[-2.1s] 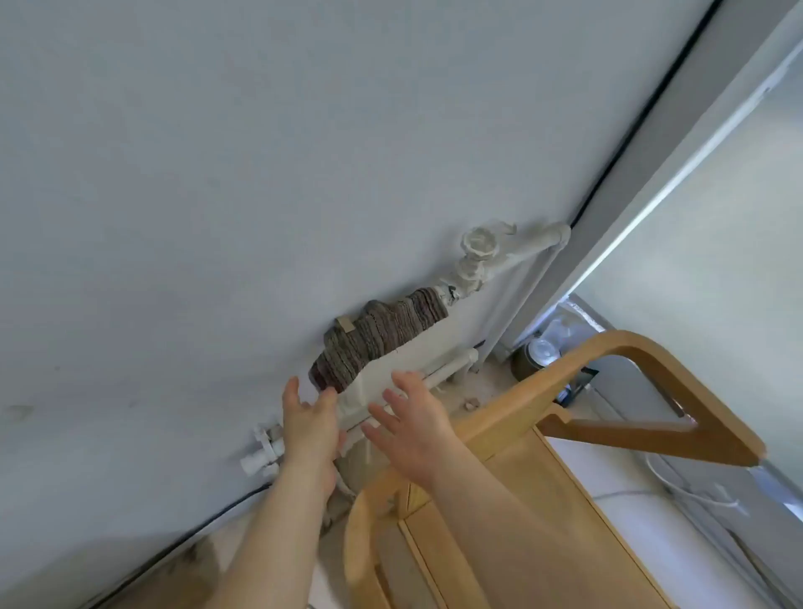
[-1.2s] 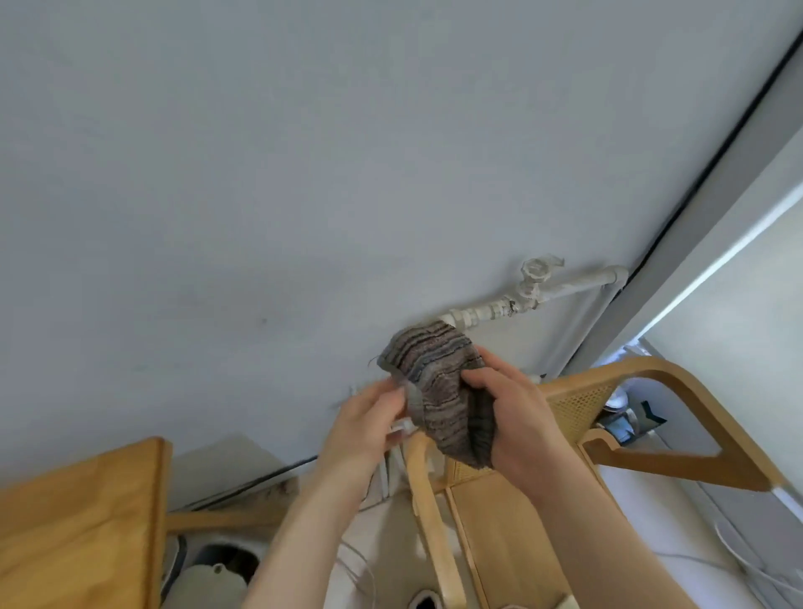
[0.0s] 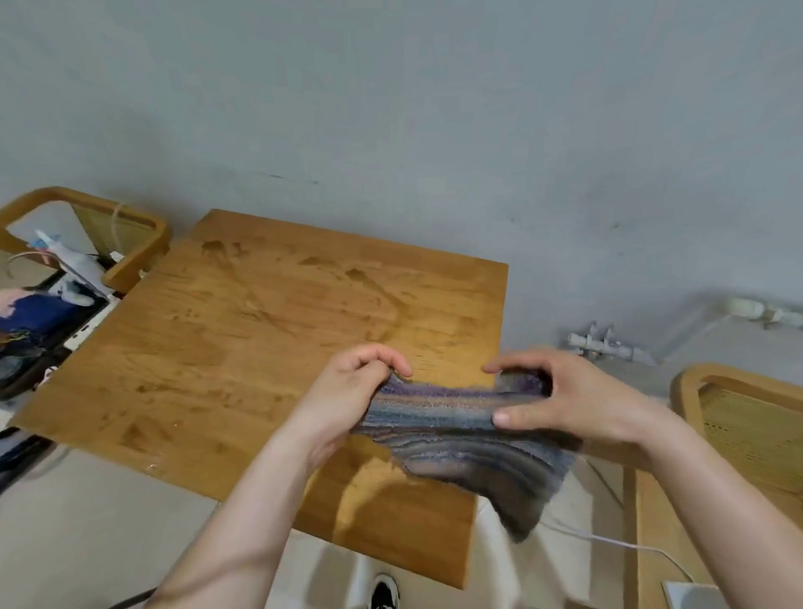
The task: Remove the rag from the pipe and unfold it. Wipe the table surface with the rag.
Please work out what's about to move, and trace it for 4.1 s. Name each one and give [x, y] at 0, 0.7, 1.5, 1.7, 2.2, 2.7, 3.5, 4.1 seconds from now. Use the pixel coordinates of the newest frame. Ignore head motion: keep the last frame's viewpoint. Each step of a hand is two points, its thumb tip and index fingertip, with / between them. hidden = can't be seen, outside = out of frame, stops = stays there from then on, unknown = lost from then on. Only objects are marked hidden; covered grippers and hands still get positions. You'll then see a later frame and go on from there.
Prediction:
gray striped rag: [467, 439] [412, 457] [332, 451] [395, 491] [364, 511] [235, 480] [70, 414] [102, 401]
left hand: [388, 370]/[413, 378] [350, 453]/[365, 435] [300, 447]/[308, 460] [308, 531]/[338, 521] [309, 526]/[326, 511] [202, 484]/[202, 491] [34, 410]/[36, 415] [68, 355]/[72, 368]
right hand: [491, 416]/[481, 383] [426, 503]/[422, 509] [322, 473]/[319, 441] [402, 485]/[419, 452] [368, 510]/[371, 484] [224, 480]/[242, 457] [55, 426]/[72, 412] [90, 401]/[119, 380]

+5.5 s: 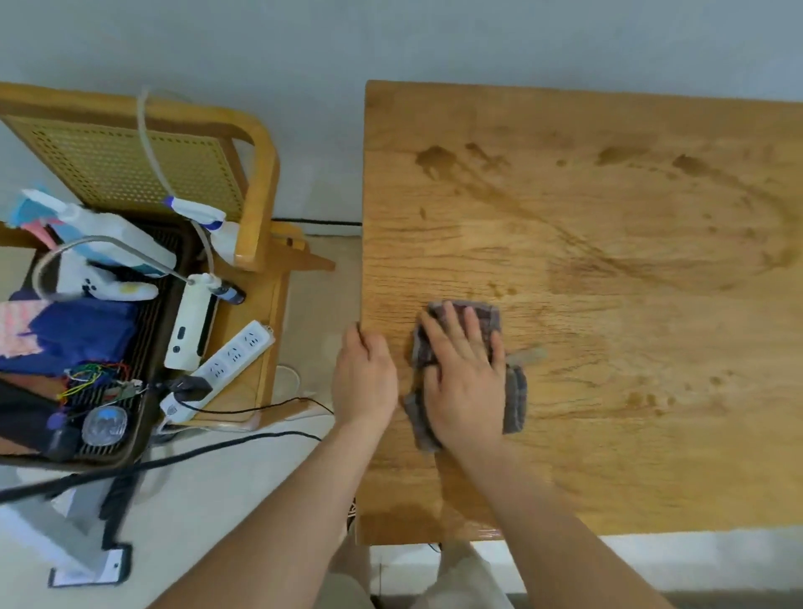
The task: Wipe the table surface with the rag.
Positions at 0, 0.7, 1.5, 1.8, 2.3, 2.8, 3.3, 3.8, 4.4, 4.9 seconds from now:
gray striped rag: [464, 373] [529, 388] [428, 401] [568, 476] [641, 460] [707, 433] [718, 407] [660, 406] [506, 361] [464, 275]
left hand: [367, 326]/[378, 327] [373, 270]/[373, 286] [371, 271]/[356, 284] [374, 290]/[360, 256] [493, 349]/[503, 309] [489, 346]/[502, 308] [491, 345]/[502, 308] [479, 341]/[502, 310] [382, 234]/[371, 197] [373, 144]/[367, 176]
right hand: [435, 362]/[427, 313] [500, 375]/[488, 336] [401, 374]/[419, 336] [570, 448]/[614, 432] [649, 425]/[693, 416] [706, 396]/[743, 379] [706, 368]/[737, 351] [652, 377]/[678, 351] [486, 331]/[512, 299] [443, 244]/[458, 217]

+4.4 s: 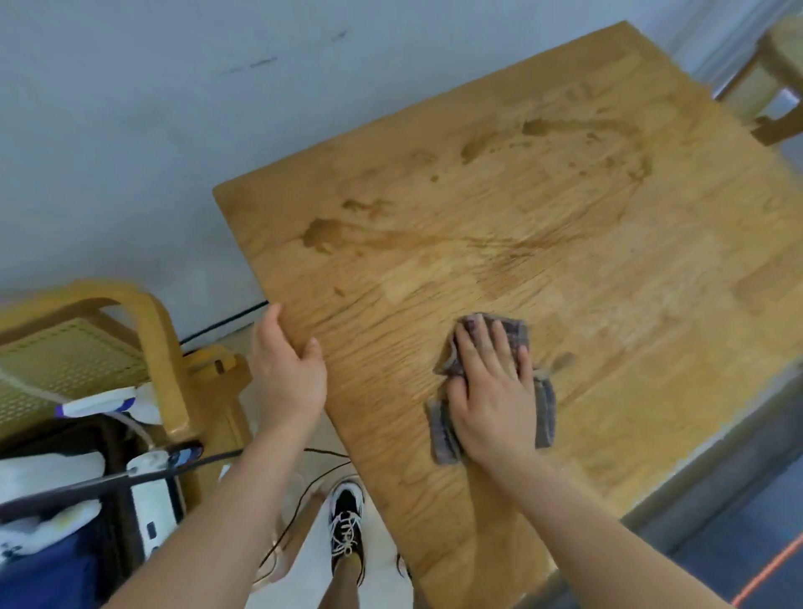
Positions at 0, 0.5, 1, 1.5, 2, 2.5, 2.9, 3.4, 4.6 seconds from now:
gray striped rag: [489, 387] [408, 328] [379, 286] [400, 263] [373, 251] [353, 220] [279, 220] [308, 218] [386, 300]
left hand: [310, 333]/[278, 303] [251, 252]/[262, 279] [247, 252]/[256, 275] [248, 250]/[261, 272] [243, 250]/[260, 265] [247, 251]/[259, 266] [254, 253]/[256, 261] [253, 248]/[258, 259] [269, 265]/[245, 272]
right hand: [456, 370]/[461, 324] [372, 311]/[372, 275] [345, 282]/[331, 250] [372, 256]/[365, 223] [340, 247]/[326, 219] [322, 213]/[310, 182] [224, 227]/[215, 223] [258, 212]/[246, 195] [343, 301]/[331, 276]

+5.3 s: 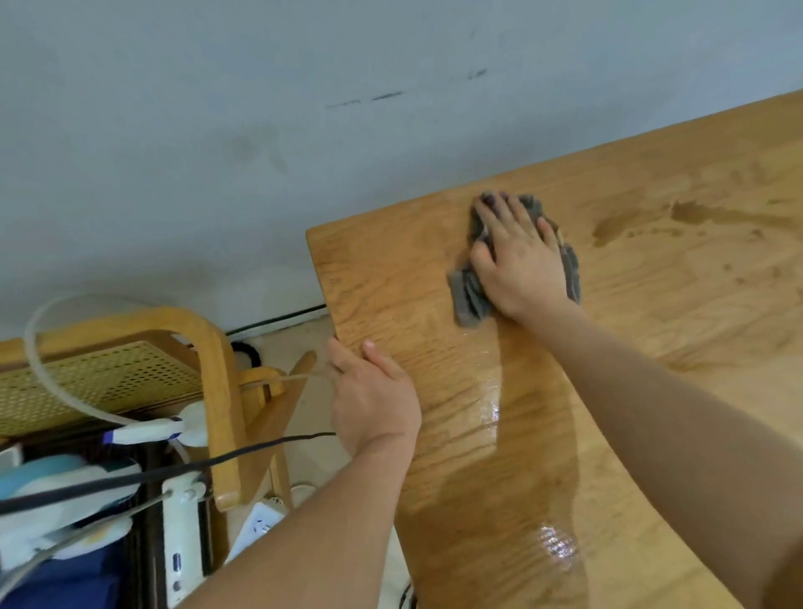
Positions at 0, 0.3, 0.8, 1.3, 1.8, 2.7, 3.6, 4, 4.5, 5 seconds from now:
gray striped rag: [514, 260] [455, 329] [512, 423] [560, 428] [612, 392] [649, 456] [574, 312] [517, 255] [607, 374] [599, 292]
left hand: [362, 343]/[335, 341] [359, 344]/[327, 339] [360, 349]/[328, 333] [472, 389]/[466, 341] [477, 397]/[466, 345] [479, 393]/[468, 345] [501, 366]/[477, 331] [512, 365]/[474, 328] [499, 371]/[468, 332] [504, 366]/[470, 329]
right hand: [479, 243]/[480, 202] [415, 322]/[414, 278] [479, 400]/[499, 351] [531, 400]/[553, 356] [587, 365]/[613, 328] [612, 433]/[616, 378] [536, 317]/[512, 272] [482, 257]/[457, 218] [565, 381]/[544, 330] [569, 303]/[532, 265]

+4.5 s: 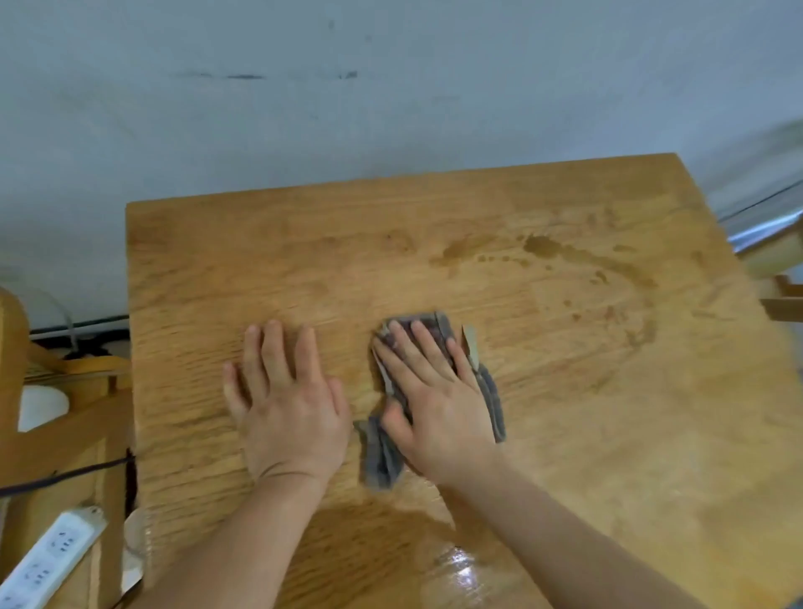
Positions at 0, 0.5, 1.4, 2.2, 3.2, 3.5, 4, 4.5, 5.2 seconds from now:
gray striped rag: [430, 396] [442, 311] [497, 400] [494, 457] [552, 402] [572, 411] [675, 392] [636, 369] [607, 387]
left hand: [321, 382]/[299, 338] [325, 378]/[301, 334] [395, 349]/[356, 316] [381, 351]/[353, 315] [402, 357]/[375, 310] [421, 366]/[411, 313] [544, 399]/[541, 346] [545, 393]/[534, 350] [541, 388]/[528, 352]
right hand: [387, 399]/[377, 343] [407, 318]/[380, 275] [468, 425]/[429, 379] [463, 481]/[433, 431] [528, 385]/[544, 337] [549, 403]/[539, 353] [650, 379]/[639, 336] [610, 370]/[585, 327] [583, 391]/[558, 351]

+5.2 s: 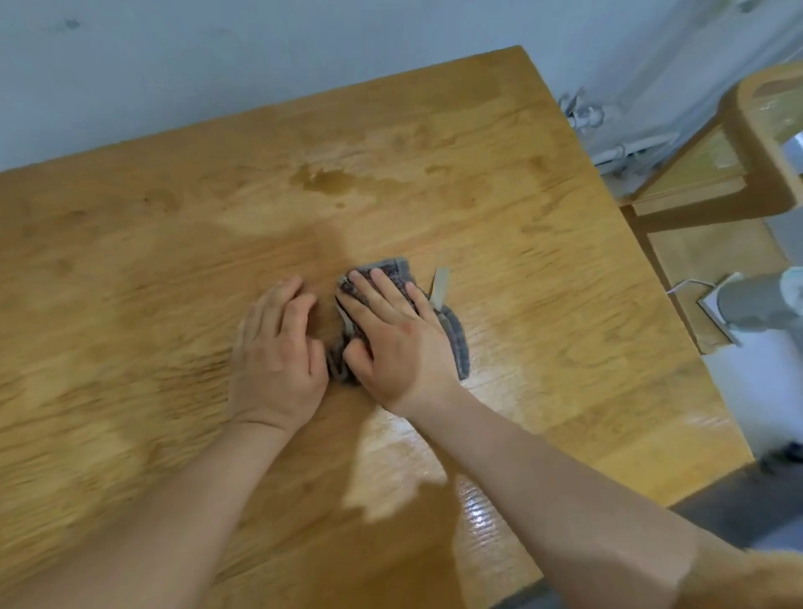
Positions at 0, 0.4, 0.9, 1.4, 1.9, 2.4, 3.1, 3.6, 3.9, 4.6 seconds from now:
gray striped rag: [397, 326] [461, 405] [456, 417] [326, 253] [271, 164] [326, 229] [350, 133] [351, 250] [317, 132] [382, 284]
left hand: [305, 338]/[307, 301] [299, 381]/[308, 337] [235, 400]/[256, 383] [222, 240]/[215, 234] [223, 248]/[212, 230] [223, 253]/[216, 231] [225, 253]/[218, 230] [224, 253]/[215, 231] [223, 250]/[215, 232] [243, 265]/[223, 236]
right hand: [356, 334]/[345, 296] [431, 377]/[455, 327] [431, 394]/[461, 342] [283, 254]/[275, 208] [223, 159]/[214, 120] [284, 241]/[265, 198] [311, 128]/[310, 93] [317, 264]/[290, 233] [278, 127]/[281, 93] [350, 283]/[342, 244]

